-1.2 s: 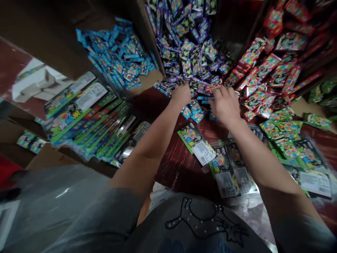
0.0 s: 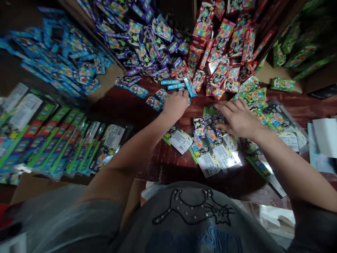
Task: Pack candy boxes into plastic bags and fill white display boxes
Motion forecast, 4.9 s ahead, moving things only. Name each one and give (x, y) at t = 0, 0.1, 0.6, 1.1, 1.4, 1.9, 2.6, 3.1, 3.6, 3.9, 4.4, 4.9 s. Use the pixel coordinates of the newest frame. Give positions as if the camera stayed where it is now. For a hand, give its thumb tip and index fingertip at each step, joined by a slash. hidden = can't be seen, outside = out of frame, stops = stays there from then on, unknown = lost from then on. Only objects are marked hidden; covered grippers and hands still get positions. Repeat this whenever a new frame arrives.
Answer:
clear bag with green-black card: (176, 138) (176, 138) (176, 138) (176, 138) (176, 138) (167, 148) (168, 164) (169, 166) (171, 162) (174, 161) (170, 161) (172, 156)
blue candy box: hidden hidden (197, 134) (201, 146) (192, 147) (190, 154) (195, 157) hidden hidden hidden hidden hidden
blue candy box: (190, 86) (190, 86) (199, 93) (221, 159) (227, 160) stops
purple candy box: (199, 128) (199, 128) (199, 128) (199, 128) (199, 128) (203, 153) (204, 158) (196, 161) (195, 158) (198, 160) (197, 153) (194, 152)
left hand: (188, 103)/(187, 95) (183, 102)/(185, 90) (191, 142)/(191, 135) (200, 159)/(204, 134) (193, 157)/(190, 137) (174, 158)/(184, 134) (176, 169)/(177, 147) (176, 171)/(179, 149) (176, 171)/(180, 148) (178, 172)/(181, 148) (175, 171)/(176, 146) (175, 165)/(175, 141)
right hand: (215, 124)/(213, 106) (207, 114)/(202, 95) (203, 100)/(203, 94) (214, 171)/(212, 148) (202, 150)/(196, 123) (199, 168)/(194, 137) (197, 167)/(194, 146) (200, 175)/(196, 149) (199, 168)/(194, 148) (204, 171)/(196, 151) (199, 170)/(198, 145) (194, 165)/(193, 140)

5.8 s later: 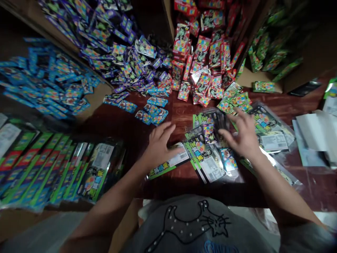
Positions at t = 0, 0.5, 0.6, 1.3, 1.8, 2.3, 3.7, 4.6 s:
clear bag with green-black card: (167, 162) (167, 162) (167, 162) (167, 162) (167, 162) (164, 172) (167, 177) (170, 173)
red candy box: hidden (205, 109) (203, 139) (192, 165) (193, 168) (192, 170) hidden hidden
green candy box: hidden (244, 115) (238, 117) (204, 162) (206, 164) (205, 170) (195, 173) (191, 167)
left hand: (182, 147)/(176, 126) (196, 116)/(201, 104) (191, 137)/(201, 130) (192, 173)/(194, 151) (193, 182)/(196, 160) (178, 187)/(177, 155) (170, 186)/(172, 162) (174, 183)/(172, 160)
right hand: (219, 133)/(225, 115) (229, 121)/(247, 105) (227, 122)/(241, 106) (210, 169)/(213, 156) (205, 175)/(201, 158) (199, 175)/(201, 148) (199, 187)/(192, 163) (190, 187)/(192, 166)

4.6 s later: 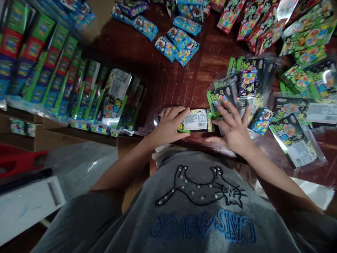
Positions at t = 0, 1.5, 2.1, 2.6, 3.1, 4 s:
clear bag with green-black card: (187, 120) (105, 94) stops
clear bag with green-black card: hidden (222, 119) (226, 116) (213, 105) (197, 107) (197, 107)
blue candy box: (262, 121) (262, 121) (262, 121) (262, 121) (255, 121) (243, 121)
purple candy box: (247, 83) (247, 83) (247, 83) (247, 83) (247, 83) (301, 109)
left hand: (186, 133)/(190, 109) (222, 116)/(224, 115) (222, 130)/(220, 124) (219, 115)/(208, 104) (187, 100)/(171, 81) (237, 129)/(258, 105)
right hand: (205, 137)/(210, 120) (230, 107)/(236, 94) (245, 115)/(241, 101) (221, 108)/(219, 113) (243, 123)/(257, 95) (274, 115)/(285, 96)

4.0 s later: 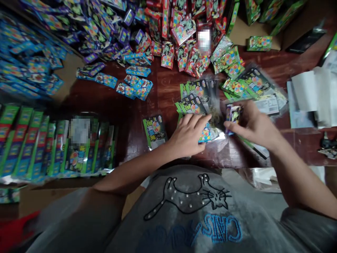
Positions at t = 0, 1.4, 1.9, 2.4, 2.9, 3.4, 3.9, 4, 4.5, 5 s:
clear bag with green-black card: (155, 132) (159, 147) (162, 143) (168, 136) stops
blue candy box: (205, 132) (182, 143) hidden hidden hidden hidden hidden hidden hidden hidden
purple candy box: (233, 117) (187, 145) (185, 141) hidden hidden hidden hidden hidden hidden hidden
red candy box: hidden hidden hidden hidden hidden (203, 79) (190, 108) (185, 110) (196, 115) (191, 130)
green candy box: hidden hidden hidden hidden hidden (199, 115) (196, 116) (195, 112) (204, 116) (198, 130)
left hand: (204, 140)/(212, 116) (170, 154)/(168, 131) (174, 154)/(170, 129) (174, 148)/(171, 125) (242, 93)/(235, 79) (199, 126)/(204, 98) (192, 118)/(189, 99) (187, 116)/(184, 98) (195, 121)/(192, 103) (176, 147)/(172, 122)
right hand: (220, 124)/(229, 104) (192, 163)/(183, 132) (190, 152)/(185, 133) (187, 150)/(186, 132) (217, 63)/(223, 42) (192, 88)/(202, 72) (188, 108)/(190, 87) (193, 123)/(190, 88) (198, 130)/(194, 101) (193, 138)/(187, 122)

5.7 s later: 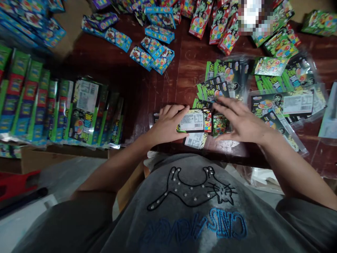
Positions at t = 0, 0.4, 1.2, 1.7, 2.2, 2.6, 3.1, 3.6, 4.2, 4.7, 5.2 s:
clear bag with green-black card: (184, 121) (186, 121) (191, 120) (182, 120) (181, 120) (177, 123) (74, 111) stops
clear bag with green-black card: (196, 138) (196, 138) (196, 138) (196, 138) (196, 138) (196, 138) (198, 121) (198, 127) (199, 126) (195, 133) (181, 119)
green candy box: (220, 124) (212, 125) (211, 120) hidden hidden hidden hidden hidden hidden hidden hidden
left hand: (186, 134)/(191, 107) (187, 134)/(195, 108) (192, 133)/(195, 106) (194, 131)/(190, 106) (194, 131)/(195, 108) (192, 131)/(189, 107) (140, 105)/(126, 87) unknown
right hand: (216, 140)/(211, 106) (215, 134)/(206, 111) (208, 133)/(209, 119) (206, 127)/(205, 120) (203, 125)/(201, 121) (205, 124)/(207, 111) (195, 121)/(195, 96) (202, 118)/(204, 107) (205, 126)/(210, 110) (206, 134)/(206, 134) (187, 111)/(190, 112)

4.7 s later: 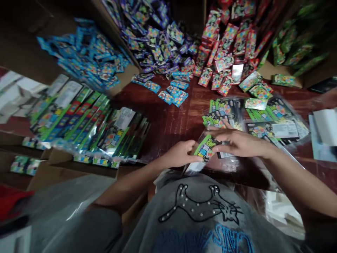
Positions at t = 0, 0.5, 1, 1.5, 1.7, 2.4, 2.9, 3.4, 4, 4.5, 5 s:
clear bag with green-black card: (203, 150) (190, 140) (192, 138) (192, 138) (192, 138) (192, 138) (189, 140) (188, 143) (190, 142) (193, 136) (190, 134)
blue candy box: hidden hidden (174, 90) (187, 107) (202, 117) (215, 123) (220, 134) (207, 146) hidden hidden hidden
purple candy box: hidden hidden (183, 59) (195, 74) (217, 116) (226, 126) (229, 140) (212, 147) (210, 145) hidden hidden
red candy box: hidden hidden hidden hidden (225, 84) (225, 84) (225, 84) (225, 84) (225, 84) (225, 84) (229, 92)
left hand: (202, 159)/(201, 149) (182, 130)/(173, 119) (180, 101)/(189, 96) (188, 113)/(190, 95) (201, 125)/(207, 102) (215, 131)/(220, 120) (190, 150)/(197, 132) (188, 153)/(194, 135) (189, 153)/(195, 134) (197, 140)/(201, 122) (228, 104)/(237, 85)
right hand: (212, 148)/(212, 150) (196, 133)/(198, 134) (184, 60)/(185, 59) (193, 79)/(191, 69) (226, 113)/(211, 103) (219, 132)/(220, 113) (220, 146)/(223, 124) (206, 158)/(206, 134) (212, 154)/(207, 135) (228, 131)/(232, 115) (252, 117)/(254, 97)

